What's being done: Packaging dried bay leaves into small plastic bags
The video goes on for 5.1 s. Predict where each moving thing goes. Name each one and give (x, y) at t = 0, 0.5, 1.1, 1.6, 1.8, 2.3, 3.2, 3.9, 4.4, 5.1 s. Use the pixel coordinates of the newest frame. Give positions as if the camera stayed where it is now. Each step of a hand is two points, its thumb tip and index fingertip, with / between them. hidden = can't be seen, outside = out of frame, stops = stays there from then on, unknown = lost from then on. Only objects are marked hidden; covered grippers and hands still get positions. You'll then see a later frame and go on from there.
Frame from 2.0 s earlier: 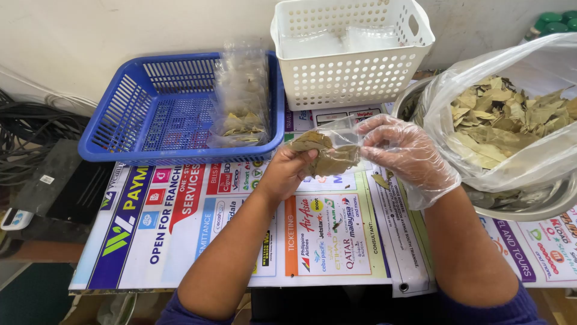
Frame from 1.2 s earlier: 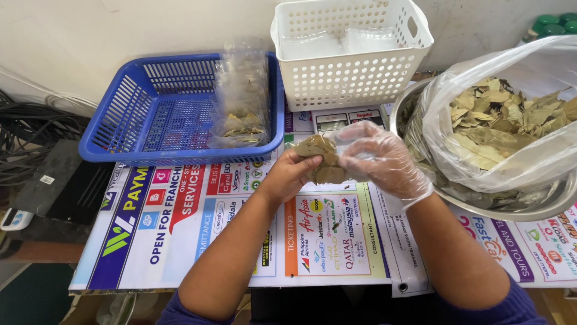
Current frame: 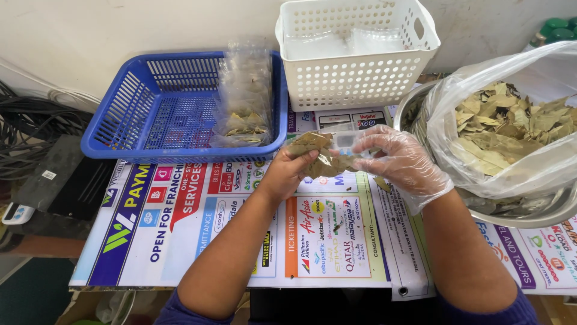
small clear bag of bay leaves: (326, 153) (328, 151) (328, 153) (333, 165) (335, 164) (335, 161) (330, 146) (351, 156) (342, 156) (231, 123)
left hand: (322, 149)/(328, 138) (317, 147)/(322, 137) (325, 151)/(332, 141) (332, 163)/(340, 153) (332, 162)/(339, 150) (334, 159)/(340, 147) (317, 148)/(323, 135) (342, 169)/(340, 150) (330, 172)/(329, 160) (222, 140)/(213, 130)
right hand: (355, 160)/(355, 150) (361, 158)/(367, 158) (356, 162)/(361, 162) (344, 166)/(345, 165) (348, 157)/(347, 158) (357, 155)/(359, 155) (376, 134)/(372, 108) (364, 136)/(367, 110) (359, 148)/(373, 103) (355, 143)/(361, 110)

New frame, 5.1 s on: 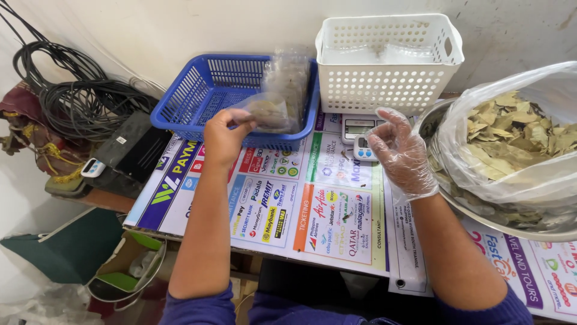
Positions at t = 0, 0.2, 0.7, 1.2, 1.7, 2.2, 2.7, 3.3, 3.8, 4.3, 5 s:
small clear bag of bay leaves: (268, 112) (271, 110) stops
small clear plastic bag: hidden hidden hidden hidden hidden hidden hidden (423, 28) (430, 16) (360, 118) (351, 138)
left hand: (258, 125)/(252, 115) (261, 128)/(255, 113) (278, 126)/(247, 85) (275, 129)/(254, 86) (362, 72)/(355, 43) (405, 57)/(386, 52) (376, 54)/(374, 57) (404, 23)/(404, 27) (404, 27)/(391, 41) (342, 128)/(340, 129) (342, 128)/(343, 115)
right hand: (371, 139)/(380, 110) (367, 140)/(373, 113) (367, 142)/(369, 119) (363, 144)/(363, 125) (344, 155)/(342, 147) (342, 153)/(340, 144) (342, 163)/(334, 140) (343, 159)/(342, 151) (347, 148)/(346, 141) (382, 132)/(379, 117) (360, 143)/(352, 141)

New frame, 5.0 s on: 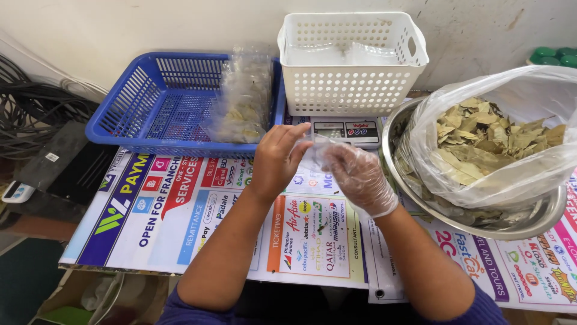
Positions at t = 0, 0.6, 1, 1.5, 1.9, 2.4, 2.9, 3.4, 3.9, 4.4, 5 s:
small clear plastic bag: (319, 151) (328, 149) (325, 155) (335, 154) stops
bunch of dried bay leaves: hidden hidden hidden hidden hidden hidden hidden hidden hidden (492, 114) (547, 89)
left hand: (310, 141)/(309, 127) (340, 181)/(331, 122) (322, 175)/(332, 127) (329, 182)/(324, 122) (330, 185)/(326, 126) (328, 181)/(326, 128) (327, 181)/(325, 128) (327, 180)/(325, 128) (327, 181)/(327, 130) stops
right hand: (329, 156)/(320, 154) (339, 150)/(330, 148) (333, 155)/(323, 144) (365, 144)/(364, 129) (481, 135)/(479, 123) (431, 134)/(447, 103) (488, 122)/(502, 99) (489, 115)/(483, 90) (480, 128)/(520, 99) (491, 136)/(492, 113) (544, 101)/(542, 88)

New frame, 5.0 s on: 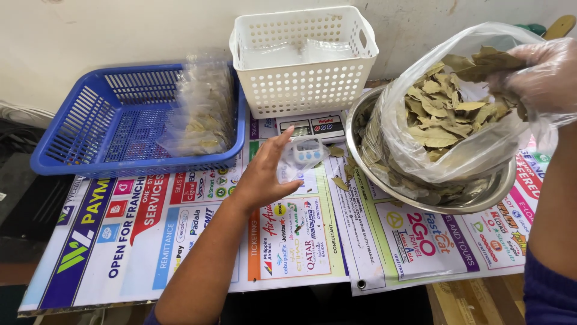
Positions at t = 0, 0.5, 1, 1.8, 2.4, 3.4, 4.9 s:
small clear plastic bag: (302, 154) (303, 155) (308, 154) (313, 165) (313, 161) (297, 167) (301, 175)
bunch of dried bay leaves: (489, 66) (430, 90) (332, 150) (313, 168) (311, 165) (295, 169) (299, 179)
left hand: (300, 184)/(293, 129) (301, 187)/(294, 131) (301, 186)/(298, 128) (316, 194)/(307, 135) (325, 194)/(301, 131) (289, 176)/(308, 139) (290, 187)/(318, 152)
right hand: (488, 78)/(484, 66) (431, 99)/(430, 82) (342, 157)/(333, 146) (333, 148)/(331, 137) (323, 127)/(327, 124) (461, 93)/(464, 81) (535, 75)/(459, 81)

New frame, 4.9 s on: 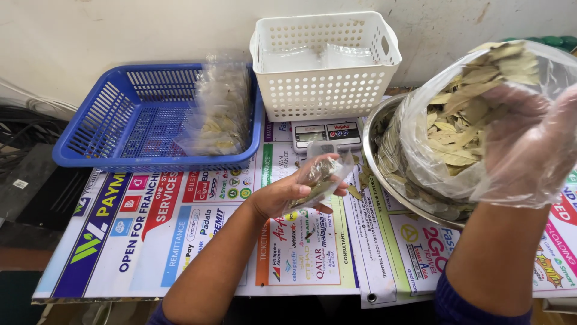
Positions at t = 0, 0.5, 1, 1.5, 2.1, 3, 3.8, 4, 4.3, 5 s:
small clear plastic bag: (318, 181) (328, 191) (317, 191) (322, 192) (322, 155) (330, 159) (327, 160) (325, 158) (323, 163) (322, 164)
bunch of dried bay leaves: (316, 185) (325, 195) (316, 199) (315, 205) hidden hidden hidden hidden hidden hidden
handful of dried bay leaves: (478, 90) (361, 122) (345, 154) (336, 174) (334, 142) (344, 151) (339, 155) (336, 152) (327, 160) (325, 162)
left hand: (307, 193)/(336, 158) (307, 191)/(348, 172) (296, 179)/(341, 171) (304, 178)/(343, 185) (302, 167)/(316, 139) (316, 173)/(321, 141) (313, 170)/(319, 143) (309, 165)/(316, 136) (315, 175)/(322, 146) (315, 176)/(321, 152)
right hand: outside/(494, 94) (420, 116)/(369, 128) (383, 119)/(364, 142) (357, 139)/(356, 168) (355, 130)/(333, 138) (343, 139)/(348, 136) (350, 140)/(349, 123) (356, 133)/(358, 125) (333, 149)/(333, 143) (336, 148)/(346, 150)

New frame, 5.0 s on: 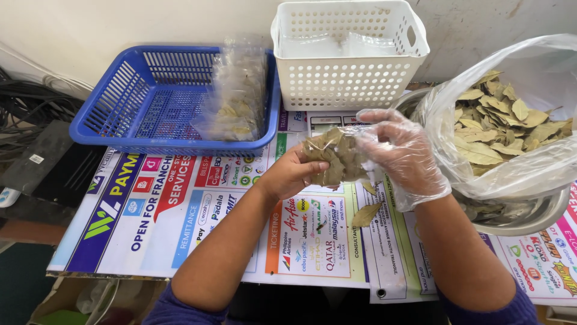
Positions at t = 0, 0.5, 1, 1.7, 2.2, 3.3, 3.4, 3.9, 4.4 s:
small clear plastic bag: (336, 156) (336, 158) (335, 153) (333, 158) (339, 163) (337, 171) (337, 171) (338, 177) (336, 158)
handful of dried bay leaves: (339, 154) (339, 156) (337, 153) (334, 158) (339, 163) (337, 173) (337, 172) (338, 179) (337, 157)
left hand: (328, 168)/(335, 144) (329, 168)/(338, 147) (323, 160)/(329, 141) (323, 165)/(332, 149) (330, 170)/(342, 157) (340, 170)/(353, 166) (338, 170)/(352, 165) (333, 178)/(344, 170) (324, 164)/(334, 145)
right hand: (353, 140)/(363, 143) (352, 139)/(359, 138) (357, 142)/(365, 143) (366, 155)/(349, 151) (356, 159)/(348, 162) (333, 156)/(321, 146) (330, 161)/(321, 151) (328, 175)/(324, 168) (351, 154)/(354, 146)

